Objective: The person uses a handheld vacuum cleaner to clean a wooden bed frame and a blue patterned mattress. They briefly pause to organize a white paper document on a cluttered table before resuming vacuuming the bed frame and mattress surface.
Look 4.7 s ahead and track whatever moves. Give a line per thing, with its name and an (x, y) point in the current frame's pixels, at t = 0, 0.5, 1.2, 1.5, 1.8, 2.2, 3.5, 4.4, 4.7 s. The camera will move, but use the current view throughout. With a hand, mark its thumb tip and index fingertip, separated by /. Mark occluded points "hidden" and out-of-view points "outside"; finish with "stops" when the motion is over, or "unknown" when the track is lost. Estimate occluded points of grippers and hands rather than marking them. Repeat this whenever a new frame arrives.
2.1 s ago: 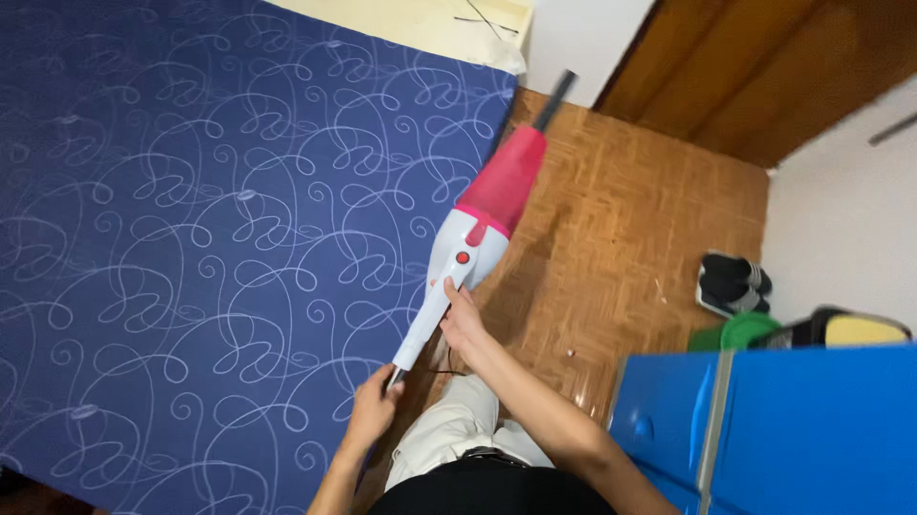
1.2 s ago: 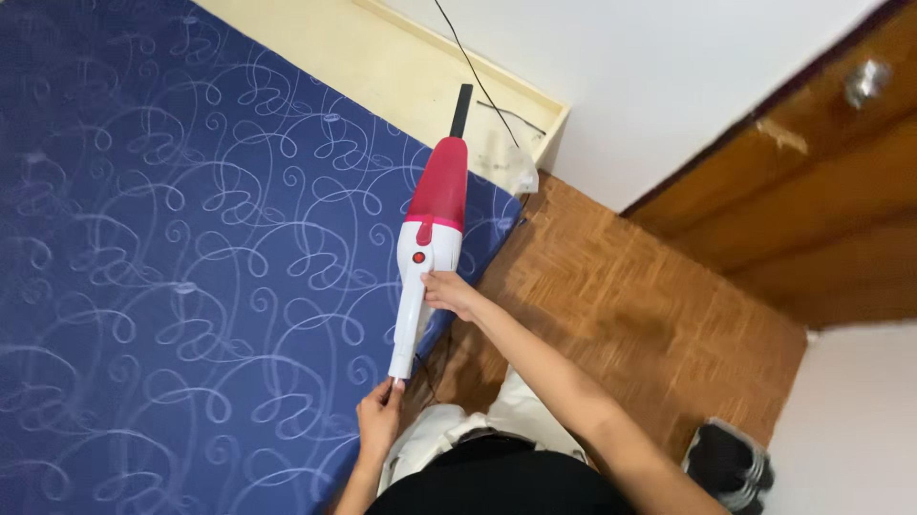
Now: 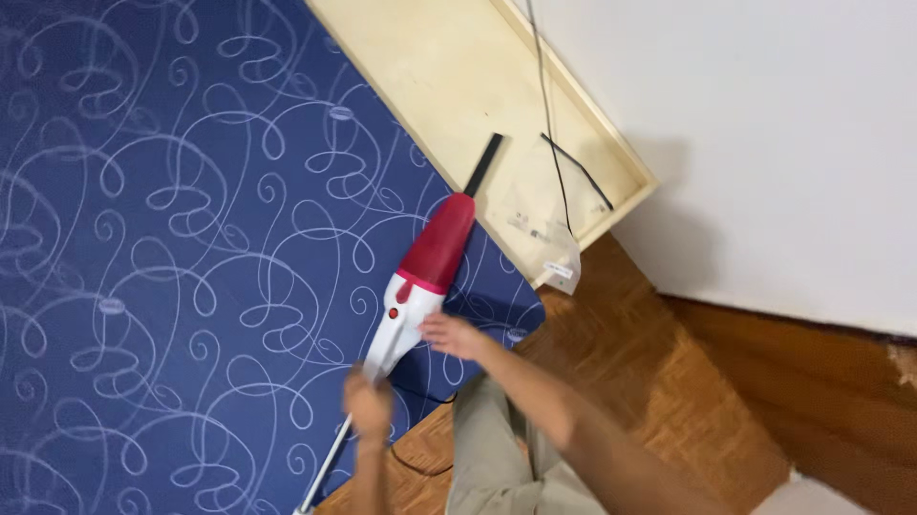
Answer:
red and white stick vacuum cleaner: (410, 303) (389, 290) stops
translucent white pouch with black zip strip: (552, 217) (552, 217) (556, 222) (536, 206) (479, 257) (368, 468) outside outside outside
left hand: (380, 374)/(361, 361) (543, 227)/(532, 218) (553, 203)/(537, 207) (529, 184)/(515, 190) (463, 252)/(466, 259) outside outside outside outside
right hand: (432, 310)/(418, 315) (557, 227)/(554, 226) (582, 219)/(597, 204) (568, 217)/(574, 207) (533, 248)/(536, 209) (384, 455)/(385, 458) outside outside outside

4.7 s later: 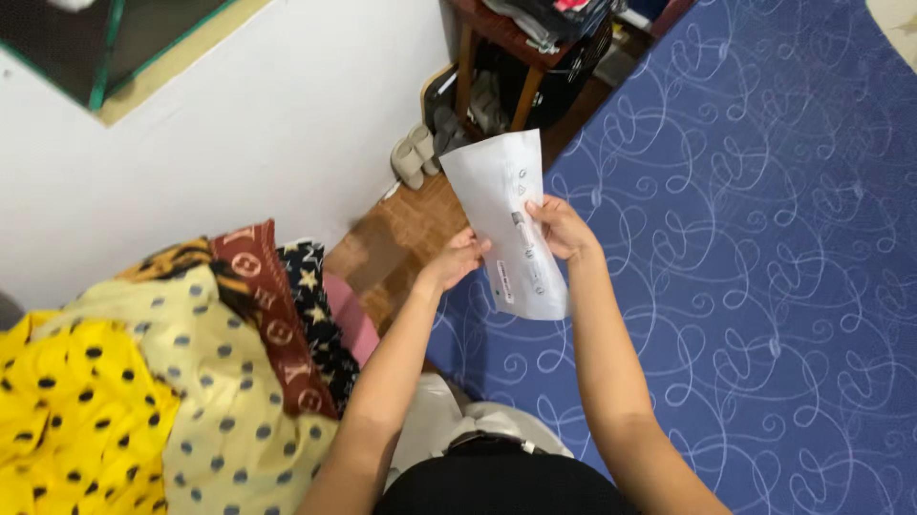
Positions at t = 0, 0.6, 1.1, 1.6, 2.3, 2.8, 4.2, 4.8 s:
translucent white pouch with black zip strip: (509, 225) (522, 161) (458, 90) (477, 80) outside outside outside outside
left hand: (489, 242)/(494, 222) (491, 146)/(497, 140) (411, 41)/(428, 46) (453, 54)/(469, 39) outside outside outside outside
right hand: (531, 204)/(519, 203) (556, 165)/(555, 150) (523, 47)/(515, 45) (496, 59)/(498, 62) outside outside outside outside

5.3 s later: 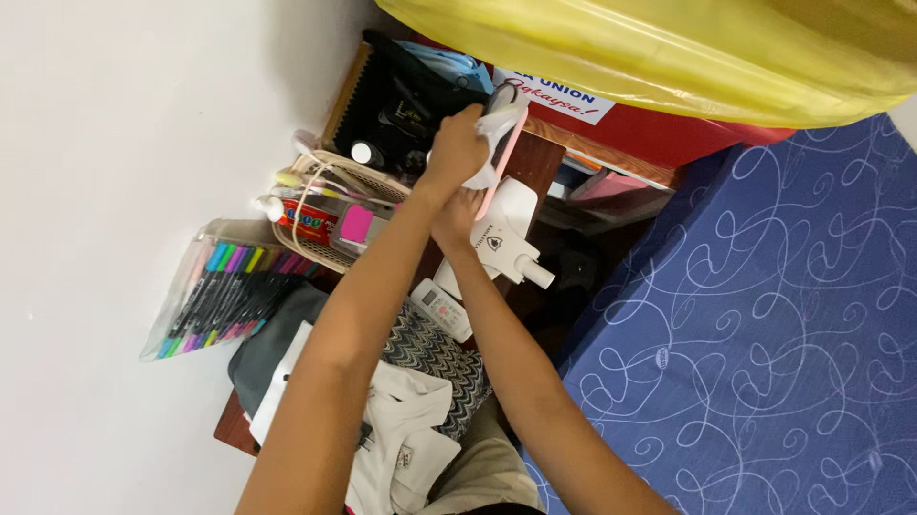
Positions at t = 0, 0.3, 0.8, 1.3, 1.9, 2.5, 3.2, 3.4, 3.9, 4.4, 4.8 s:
translucent white pouch with black zip strip: (496, 132) (514, 129) (518, 134) (514, 138) (502, 149) (505, 157) (502, 154) (493, 151) (500, 148) stops
left hand: (475, 134)/(480, 113) (502, 161)/(495, 112) (511, 159)/(505, 152) (515, 174)/(501, 149) (502, 177)/(499, 184) (502, 188)/(492, 186) (494, 184)/(490, 185) (493, 184)/(487, 189) (489, 186)/(462, 140) (494, 160)/(477, 154) (483, 173)/(479, 156)
right hand: (432, 192)/(452, 167) (429, 201)/(454, 176) (428, 209)/(452, 180) (510, 122)/(523, 115) (509, 113)/(508, 111) (532, 166)/(499, 141) (517, 141)/(512, 136) (506, 140)/(510, 133) (516, 129)/(507, 98) (516, 142)/(511, 129) (502, 128)/(510, 114)

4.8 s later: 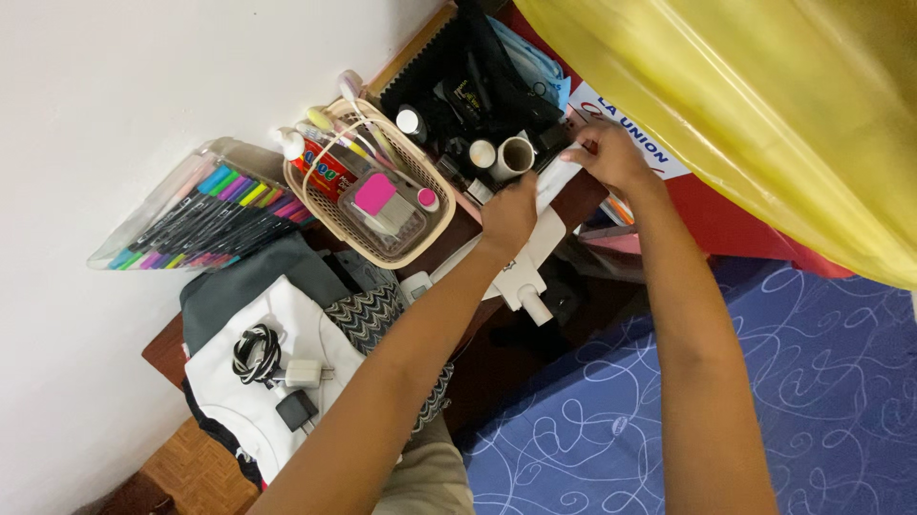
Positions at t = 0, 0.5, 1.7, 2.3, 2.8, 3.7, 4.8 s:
translucent white pouch with black zip strip: (556, 177) (558, 173) (541, 178) (539, 188) hidden hidden hidden
left hand: (529, 197)/(531, 178) (552, 217)/(548, 181) (526, 211)/(516, 203) (513, 220)/(520, 182) (437, 232)/(453, 225) outside outside
right hand: (566, 158)/(580, 146) (579, 139)/(570, 108) (570, 165)/(573, 157) (581, 195)/(565, 149) (543, 265)/(534, 241) outside outside

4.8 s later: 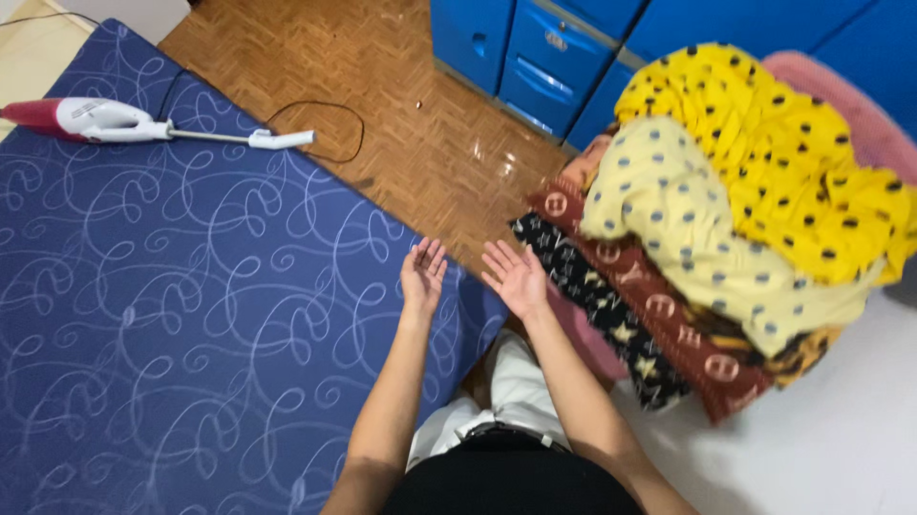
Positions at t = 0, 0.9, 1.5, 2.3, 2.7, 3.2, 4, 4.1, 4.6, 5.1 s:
red and white stick vacuum cleaner: (89, 119) (89, 119) (89, 119) (89, 119) (89, 119) (88, 112) (3, 55) outside outside outside
left hand: (412, 248)/(428, 239) (419, 138)/(429, 129) (262, 54)/(272, 48) (151, 9)/(155, 10) (85, 50)/(98, 71) (103, 83)/(113, 96) outside outside outside outside
right hand: (529, 247)/(497, 242) (512, 112)/(485, 120) (318, 1)/(304, 23) outside outside (14, 44)/(36, 63) outside outside outside outside

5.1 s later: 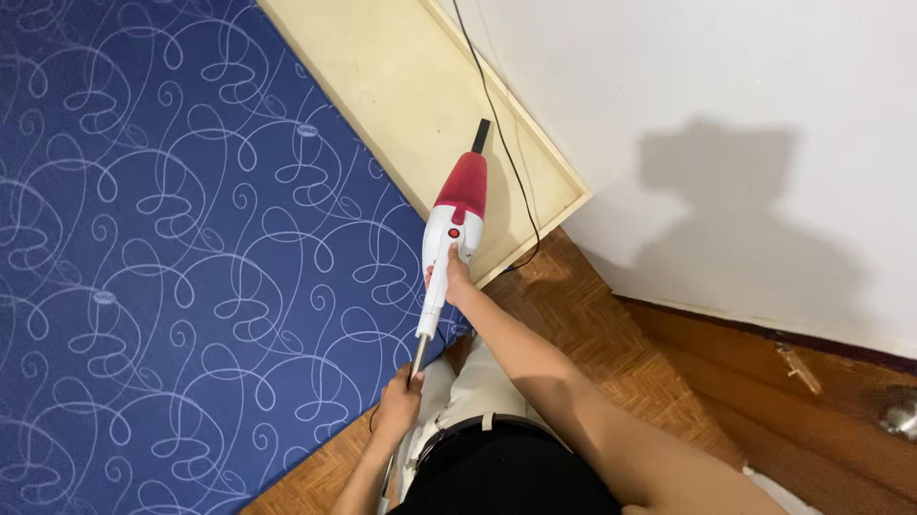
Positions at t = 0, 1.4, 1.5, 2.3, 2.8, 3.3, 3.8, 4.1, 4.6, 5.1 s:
red and white stick vacuum cleaner: (453, 230) (465, 199) (465, 199) (473, 214) (476, 222) (480, 231) (485, 239) (488, 246) (492, 252) (494, 257)
left hand: (419, 373)/(414, 365) (409, 332)/(428, 337) (412, 336)/(428, 336) (414, 352)/(430, 353) (415, 360)/(427, 362) (412, 369)/(424, 372) (412, 378)/(423, 381) (410, 384)/(422, 385) stops
right hand: (456, 244)/(434, 260) (459, 217)/(440, 221) (459, 219)/(441, 221) (470, 236)/(452, 237) (474, 246)/(457, 245) (477, 257)/(459, 255) (481, 268)/(464, 264) (483, 274)/(468, 270) (487, 280)/(473, 274) (491, 284)/(476, 278)

